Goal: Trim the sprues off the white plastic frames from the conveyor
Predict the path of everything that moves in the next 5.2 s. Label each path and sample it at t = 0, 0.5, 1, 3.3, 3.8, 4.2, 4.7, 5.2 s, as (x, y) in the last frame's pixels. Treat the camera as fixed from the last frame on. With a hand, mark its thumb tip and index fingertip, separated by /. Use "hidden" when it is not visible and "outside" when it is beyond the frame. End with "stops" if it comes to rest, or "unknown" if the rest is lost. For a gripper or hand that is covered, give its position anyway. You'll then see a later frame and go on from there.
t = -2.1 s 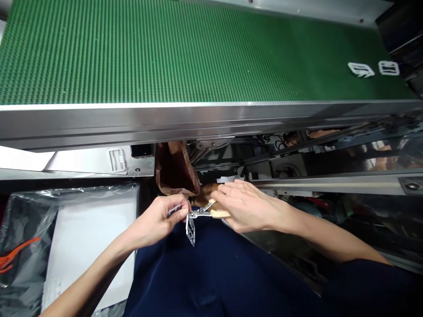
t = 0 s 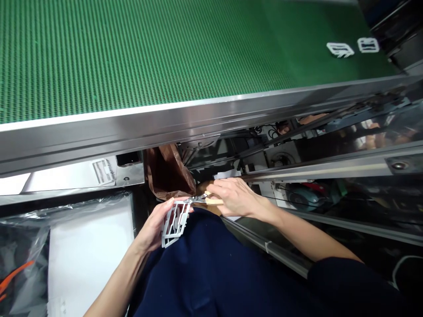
cutting pliers with beige handles: (205, 198) (200, 189) (200, 181) (309, 111) (234, 156) (190, 184) (180, 207) (191, 205)
small stack of white plastic frames: (176, 222) (176, 215) (177, 209) hidden (171, 209) (148, 201) (138, 208) (147, 211)
white plastic frame: (340, 49) (340, 49) (340, 49) (253, 151) (199, 176) (187, 209) (168, 215) (173, 226)
left hand: (175, 200)/(187, 200) (172, 192)/(185, 189) (171, 187)/(182, 182) unknown
right hand: (216, 199)/(214, 197) (194, 196)/(196, 190) (193, 188)/(195, 182) (298, 128)/(296, 129) (221, 167)/(223, 167) (192, 209)/(188, 197) (167, 234)/(172, 205) (190, 219)/(189, 203)

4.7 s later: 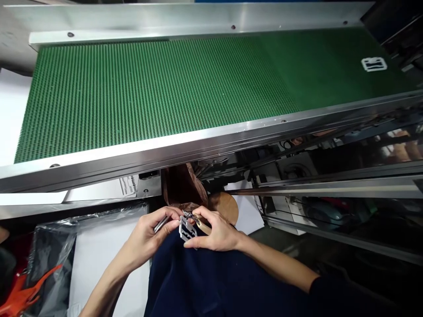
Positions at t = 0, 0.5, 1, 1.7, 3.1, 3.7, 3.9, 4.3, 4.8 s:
cutting pliers with beige handles: (198, 223) (209, 221) (202, 220) (201, 230) (211, 222) (211, 218) (217, 205) (225, 195) (216, 205)
small stack of white plastic frames: (163, 224) (170, 226) (172, 224) (173, 224) (182, 221) (181, 221) (179, 218) (182, 229) (187, 240)
white plastic frame: (187, 230) (192, 242) (192, 237) (194, 236) (198, 244) (198, 242) (197, 240) (191, 226) (185, 224)
left hand: (179, 223)/(181, 224) (187, 223)/(182, 233) (189, 222)/(190, 227) (189, 223)/(191, 227) (195, 227)/(187, 234) (197, 224)/(187, 231) (196, 218)/(191, 226) (192, 209)/(200, 204) (184, 205)/(198, 202)
right hand: (187, 250)/(191, 220) (208, 236)/(206, 219) (198, 254)/(197, 220) (192, 256)/(194, 229) (219, 224)/(224, 216) (224, 215)/(227, 214) (224, 212)/(232, 210) (224, 205)/(231, 204) (219, 210)/(220, 203)

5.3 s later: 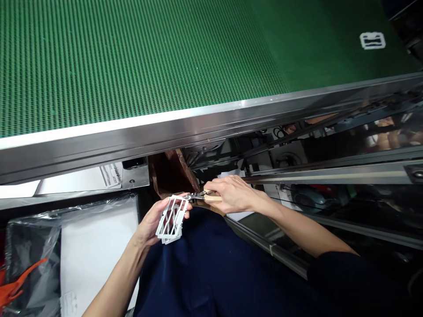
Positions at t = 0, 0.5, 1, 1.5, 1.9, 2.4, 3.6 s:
cutting pliers with beige handles: (205, 196) (205, 181) (196, 192) (192, 195) (192, 196) (185, 195) (127, 203)
small stack of white plastic frames: (171, 233) (168, 227) (166, 222) (164, 223) (164, 223) (160, 221) outside
white plastic frame: (172, 217) (172, 209) (172, 205) (170, 206) (170, 207) (166, 207) outside
left hand: (172, 198)/(187, 195) (166, 192)/(179, 185) (163, 190)/(173, 181) (160, 191)/(171, 182) (159, 192)/(170, 182) (150, 191)/(162, 182) outside
right hand: (208, 201)/(211, 196) (199, 189)/(207, 192) (187, 203)/(191, 202) (182, 206)/(185, 205) (182, 209)/(185, 206) (172, 214)/(179, 204) (125, 208)/(130, 195)

